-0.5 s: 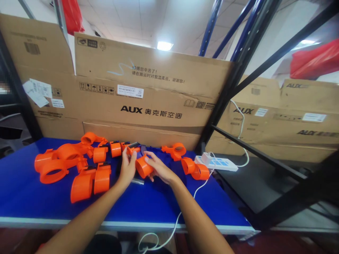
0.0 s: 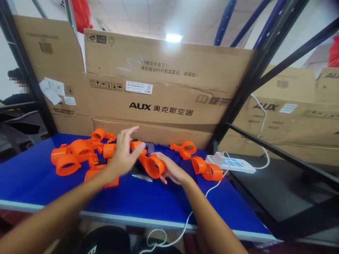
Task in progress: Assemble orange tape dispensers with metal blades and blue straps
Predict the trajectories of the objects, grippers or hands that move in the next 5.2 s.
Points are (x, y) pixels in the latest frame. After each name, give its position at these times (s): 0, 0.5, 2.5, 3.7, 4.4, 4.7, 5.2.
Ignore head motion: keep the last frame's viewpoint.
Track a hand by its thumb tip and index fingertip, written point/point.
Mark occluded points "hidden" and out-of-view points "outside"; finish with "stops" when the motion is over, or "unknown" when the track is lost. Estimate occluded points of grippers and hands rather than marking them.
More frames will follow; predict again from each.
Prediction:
orange tape dispenser: (150, 163) (128, 188) (108, 174) (108, 174) (98, 167) (96, 165) (99, 167)
orange tape dispenser: (83, 147) (80, 149) (131, 137) (154, 170) (151, 170) (155, 172) (154, 161)
orange tape dispenser: (71, 163) (66, 165) (125, 155) (115, 187) (101, 185) (106, 182) (103, 182)
orange tape dispenser: (94, 174) (94, 174) (94, 174) (94, 174) (51, 178) stops
orange tape dispenser: (112, 180) (112, 180) (112, 180) (112, 180) (76, 171) stops
left hand: (142, 143)/(138, 126) (83, 158)/(93, 149) (134, 142)/(136, 136) (120, 187)/(122, 183) (104, 187)/(108, 181) (111, 183)/(120, 171) (154, 145)/(155, 146)
right hand: (157, 153)/(151, 155) (136, 175)/(131, 183) (142, 158)/(145, 156) (161, 147)/(157, 147) stops

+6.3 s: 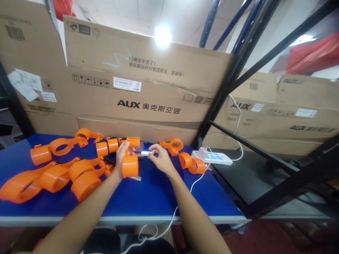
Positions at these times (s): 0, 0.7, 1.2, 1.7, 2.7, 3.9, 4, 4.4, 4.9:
orange tape dispenser: (130, 160) (135, 164) (133, 162) (133, 164) (138, 165) hidden hidden (140, 168) (139, 168)
metal blade: (145, 152) (153, 143) (151, 143) (152, 145) (145, 143) hidden hidden (143, 145) (139, 144)
left hand: (129, 142)/(130, 145) (135, 145)/(136, 148) (134, 144)/(136, 150) (135, 145)/(137, 150) (138, 146)/(137, 156) unknown
right hand: (149, 155)/(148, 152) (154, 144)/(156, 144) (153, 146)/(154, 146) (154, 147)/(154, 148) (153, 147)/(151, 144) (148, 153)/(147, 149) (149, 151)/(148, 146) (148, 150)/(147, 145) (159, 149)/(156, 143)

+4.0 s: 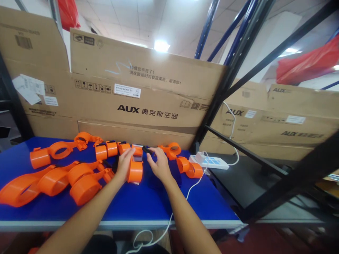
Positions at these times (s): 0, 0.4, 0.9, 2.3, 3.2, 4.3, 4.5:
right hand: (148, 154)/(147, 150) (147, 154)/(146, 149) (157, 153)/(154, 147) (147, 150)/(149, 148) (150, 151)/(149, 147) stops

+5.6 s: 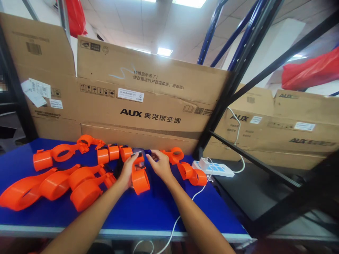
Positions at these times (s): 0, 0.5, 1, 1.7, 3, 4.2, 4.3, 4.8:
small blue plastic piece: (148, 152) (139, 157) (138, 155) (138, 155) (144, 159) (137, 156) (137, 156) (140, 160)
blue plastic strap: hidden hidden hidden hidden hidden (158, 172) (158, 172) (155, 156)
left hand: (139, 153)/(140, 158) (142, 159)/(141, 156) (141, 158)/(140, 155) (142, 158)/(140, 155) (147, 161)/(147, 156) (135, 151)/(140, 153) (136, 151)/(139, 153) (141, 155)/(146, 156)
right hand: (147, 155)/(147, 152) (147, 161)/(144, 153) (148, 160)/(146, 156) (147, 161)/(146, 158) (149, 158)/(149, 155) (155, 175)/(154, 171) (156, 175)/(154, 171) (160, 156)/(159, 155)

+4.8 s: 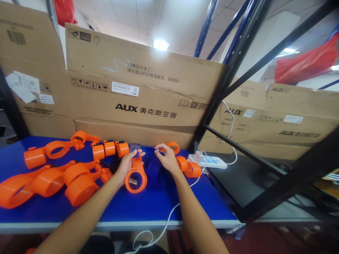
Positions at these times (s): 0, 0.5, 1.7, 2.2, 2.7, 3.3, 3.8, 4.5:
orange tape dispenser: (136, 176) (140, 178) (144, 161) (136, 150) (137, 150) (143, 155) (138, 156) hidden
metal blade: hidden hidden hidden hidden hidden (140, 135) (127, 141) hidden
blue plastic strap: (151, 150) (143, 150) (142, 152) (144, 155) (144, 156) (144, 145) (133, 149) hidden
left hand: (137, 149)/(142, 150) (141, 153)/(143, 151) (135, 150)/(133, 143) (137, 153)/(132, 144) (138, 153)/(131, 145) (142, 157)/(136, 140) (136, 149)/(126, 141) unknown
right hand: (156, 150)/(155, 149) (144, 155)/(145, 148) (145, 156)/(144, 148) (142, 163)/(144, 147) (142, 162)/(144, 147) (150, 147)/(143, 152) (141, 160)/(141, 147) (150, 151)/(142, 145)

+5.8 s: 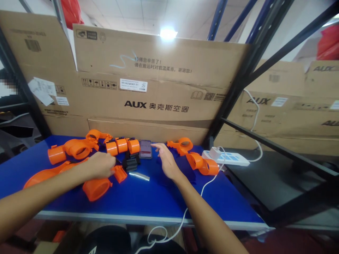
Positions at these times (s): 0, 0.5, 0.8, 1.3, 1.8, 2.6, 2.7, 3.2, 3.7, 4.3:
orange tape dispenser: (101, 185) (139, 168) (136, 158) (135, 164) (136, 164) (136, 154) (137, 154) (141, 154) (143, 151) (145, 159)
metal blade: hidden hidden hidden hidden (148, 164) (154, 156) (154, 154) (159, 145) stops
left hand: (114, 170)/(109, 170) (137, 151)/(131, 153) (138, 144)/(135, 146) (137, 146)/(133, 143) (138, 145)/(136, 142) (136, 141)/(135, 138) (137, 141)/(135, 139) (142, 145)/(139, 141) (144, 144)/(142, 141) (144, 147)/(141, 144)
right hand: (161, 149)/(152, 143) (149, 155)/(145, 148) (146, 166)/(145, 164) (145, 175)/(144, 173) (152, 164)/(147, 165) (154, 155)/(152, 158) (155, 153)/(155, 157) (162, 145)/(162, 149) (164, 145)/(161, 150) (161, 146)/(159, 149)

